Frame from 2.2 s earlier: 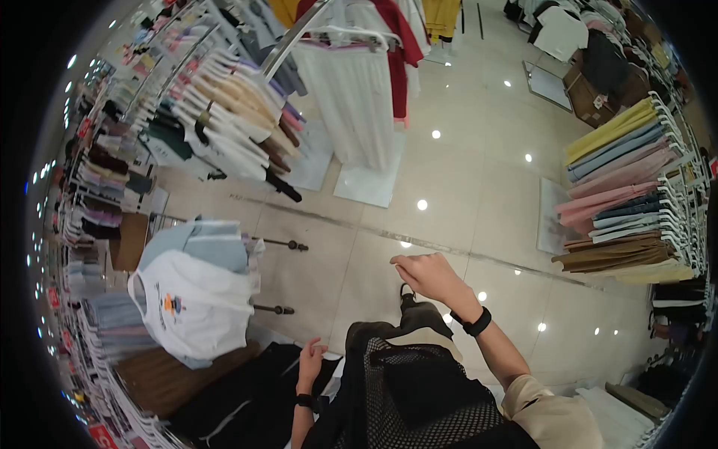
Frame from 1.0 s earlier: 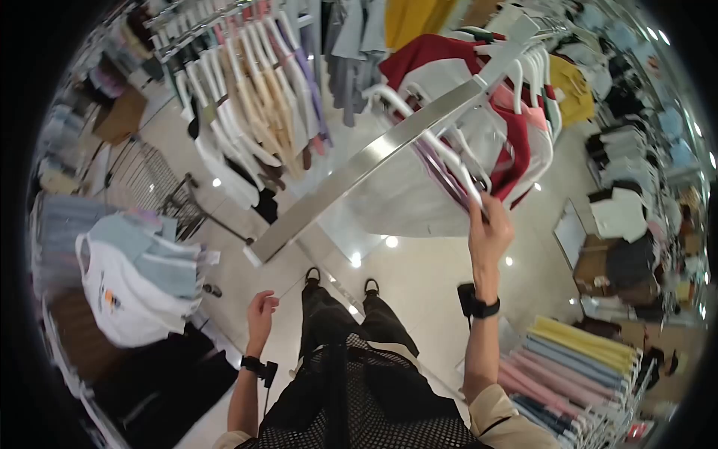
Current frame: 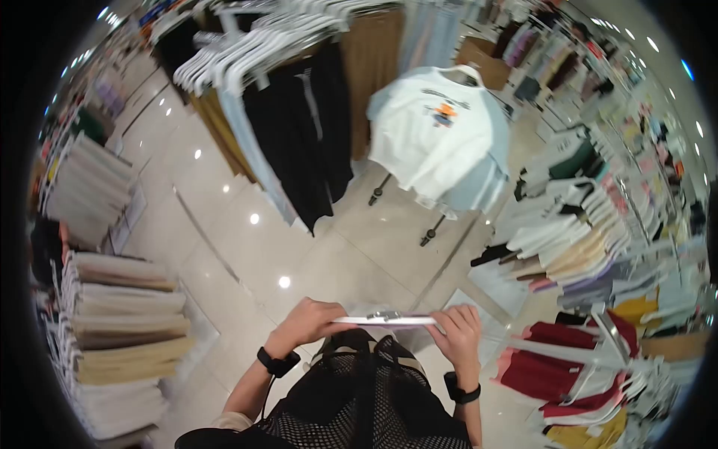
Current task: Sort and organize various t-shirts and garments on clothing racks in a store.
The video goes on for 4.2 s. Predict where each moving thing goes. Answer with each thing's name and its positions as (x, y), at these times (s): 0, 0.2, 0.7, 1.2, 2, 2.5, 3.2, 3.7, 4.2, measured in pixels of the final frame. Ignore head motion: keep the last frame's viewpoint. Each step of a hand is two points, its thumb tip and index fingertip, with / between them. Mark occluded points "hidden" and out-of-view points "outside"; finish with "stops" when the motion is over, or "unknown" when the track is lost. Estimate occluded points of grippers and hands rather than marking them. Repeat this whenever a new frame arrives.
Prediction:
white pants on clip hanger: (384, 314) (288, 281) (202, 223) (198, 115) (240, 49) (243, 47) (242, 45) (239, 51) (240, 41)
left hand: (352, 329)/(343, 322) (264, 305)/(258, 303) (176, 265)/(174, 275) (164, 137)/(163, 151) (236, 47)/(245, 51) (240, 34)/(250, 39) (243, 27)/(252, 31) (231, 39)/(241, 45) (229, 32)/(239, 37)
right hand: (429, 326)/(434, 318) (359, 268)/(354, 251) (288, 218)/(284, 211) (296, 146)/(295, 144) (274, 159)/(279, 157) (268, 168)/(274, 167) (279, 156)/(285, 154) (275, 176)/(281, 172) (272, 163)/(277, 161)

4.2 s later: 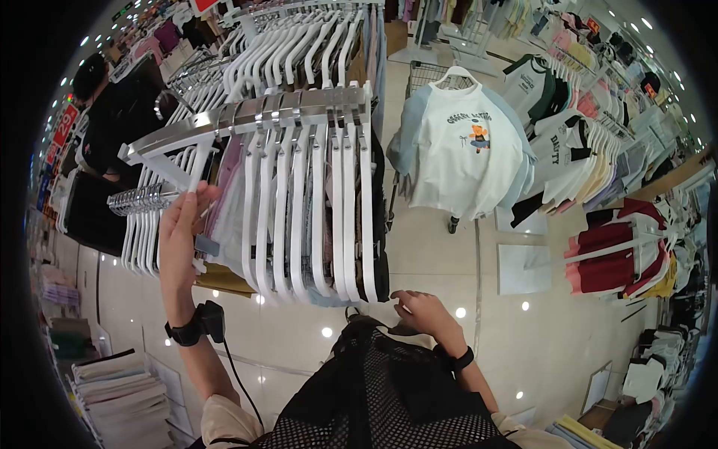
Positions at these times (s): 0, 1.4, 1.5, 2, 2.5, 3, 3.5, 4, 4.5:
blue-sleeved bear T-shirt set: (466, 146) (466, 146) (466, 146) (466, 146) (466, 146) (457, 148) (476, 128) (538, 215) (568, 264)
left hand: (191, 193)/(208, 186) (367, 351)/(362, 346) (380, 344)/(376, 340) (468, 228)/(468, 227) (441, 104)/(431, 93) (433, 91)/(422, 91) (463, 96)/(463, 91) (551, 176)/(555, 172) (588, 227)/(594, 223)
right hand: (398, 307)/(397, 300) (475, 277)/(472, 269) (492, 273)/(490, 266) (545, 263)/(543, 260) (539, 153)/(541, 144) (492, 98)/(499, 95) (536, 103)/(540, 99) (604, 212)/(609, 213) (618, 270)/(623, 273)

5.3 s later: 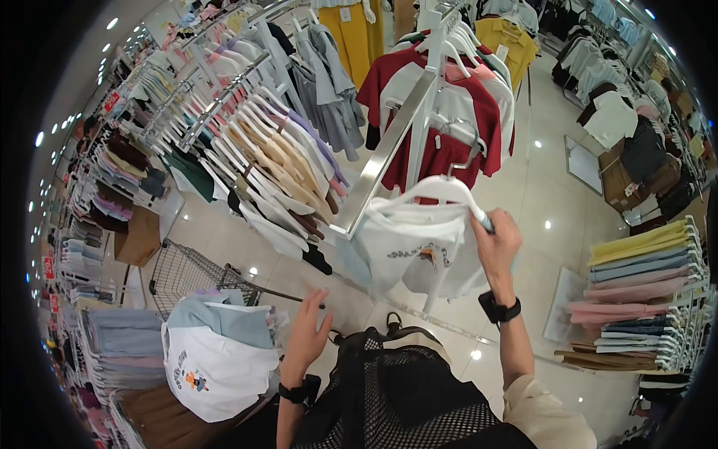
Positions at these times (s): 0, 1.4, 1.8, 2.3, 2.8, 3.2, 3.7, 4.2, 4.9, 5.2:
blue-sleeved bear T-shirt set: (417, 247) (401, 187) stops
blue-sleeved bear T-shirt: (213, 361) (213, 361) (213, 361) (213, 361) (198, 359) (192, 361) (191, 369) (228, 378) (273, 375) (312, 378)
left hand: (330, 318)/(325, 294) (238, 378)/(226, 367) (182, 382)/(173, 376) (170, 379)/(166, 378) (168, 382)/(162, 378) (167, 390)/(163, 386) (150, 382)/(146, 365) (175, 406)/(183, 377) (244, 418)/(251, 388) (291, 421)/(295, 398)
right hand: (473, 218)/(485, 224) (338, 311)/(336, 309) (254, 323)/(253, 315) (177, 320)/(173, 303) (167, 330)/(166, 316) (155, 326)/(159, 320) (150, 333)/(150, 332) (176, 349)/(174, 344) (257, 384)/(256, 381) (303, 401)/(291, 401)

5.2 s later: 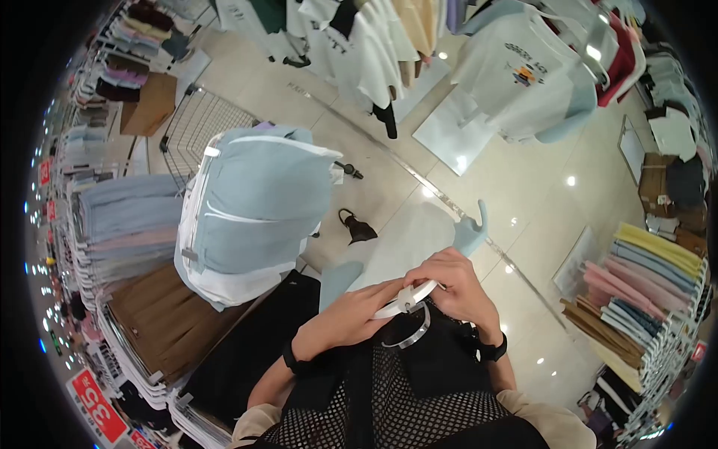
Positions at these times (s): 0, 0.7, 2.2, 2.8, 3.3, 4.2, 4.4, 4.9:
blue-sleeved bear T-shirt: (402, 253) (395, 260) (315, 227) (261, 239) (275, 283) (389, 319) (401, 300) (450, 199)
light blue shorts on clip hanger: (264, 202) (264, 202) (273, 198) (253, 194) (298, 185) (337, 303) (350, 290) hidden
left hand: (395, 316)/(407, 279) (358, 293)/(366, 264) (164, 193)/(168, 186) (161, 211)/(164, 204) (210, 232)/(208, 220) (444, 305)/(462, 291) (455, 294)/(494, 257) (362, 180)/(385, 152)
right hand: (426, 285)/(411, 283) (446, 286)/(432, 273) (257, 231)/(262, 224) (171, 248)/(191, 238) (224, 288)/(204, 274) (459, 336)/(474, 340) (486, 308)/(504, 301) (564, 191)/(578, 180)

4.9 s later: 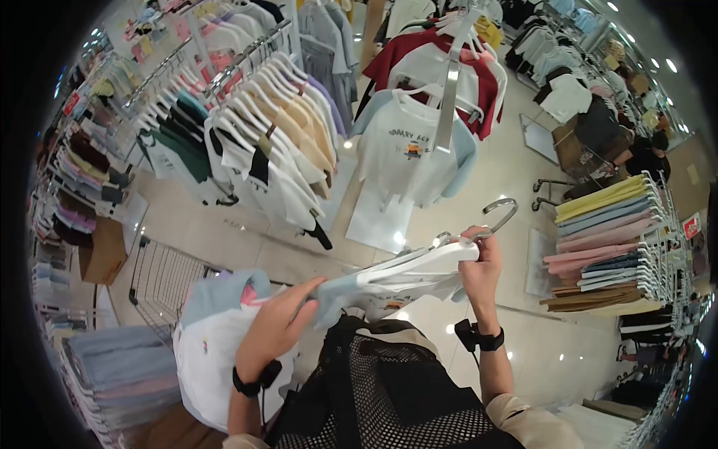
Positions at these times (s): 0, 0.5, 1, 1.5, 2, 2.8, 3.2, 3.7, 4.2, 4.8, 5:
blue-sleeved bear T-shirt: (387, 286) (406, 208) (396, 145) (405, 156) stops
blue-sleeved Thanks T-shirt set: (219, 348) (219, 348) (219, 348) (219, 348) (219, 348) (219, 348) (215, 364) (211, 370) (229, 372) (237, 373) (235, 374)
left hand: (317, 307)/(324, 283) (354, 283)/(357, 261) (377, 255)/(377, 242) (357, 271)/(350, 263) (265, 329)/(258, 315) (183, 396)/(183, 396) (176, 393)/(178, 394) (196, 407)/(189, 411) (212, 404)/(199, 400) (215, 397)/(205, 392) (214, 395)/(209, 394)
right hand: (458, 245)/(463, 233) (454, 159)/(456, 148) (441, 106)/(439, 100) (455, 155)/(460, 146) (365, 216)/(359, 213) (179, 329)/(170, 314) (173, 337)/(170, 322) (165, 359)/(162, 352) (190, 373)/(184, 366) (200, 376)/(195, 372) (197, 379)/(195, 374)

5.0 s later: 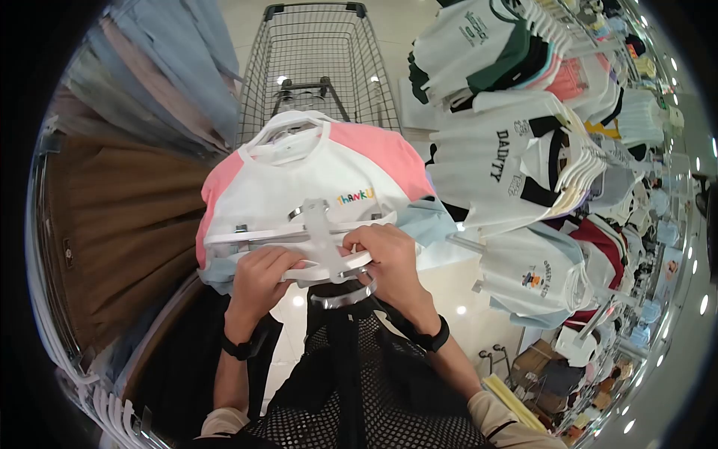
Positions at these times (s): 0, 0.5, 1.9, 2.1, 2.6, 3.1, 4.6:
blue-sleeved Thanks T-shirt set: (325, 258) (385, 294) (531, 308) (539, 291) (543, 285) (535, 276) (527, 273)
left hand: (300, 270)/(297, 262) (361, 347)/(366, 344) (538, 299)/(548, 294) (532, 287)/(537, 285) (529, 271)/(531, 271) (519, 270)/(520, 268) (394, 300)/(400, 284)
right hand: (337, 253)/(353, 252) (430, 356)/(446, 353) (560, 335)/(564, 332) (572, 321)/(576, 317) (579, 308)/(579, 307) (570, 304)/(567, 307) (463, 339)/(467, 326)

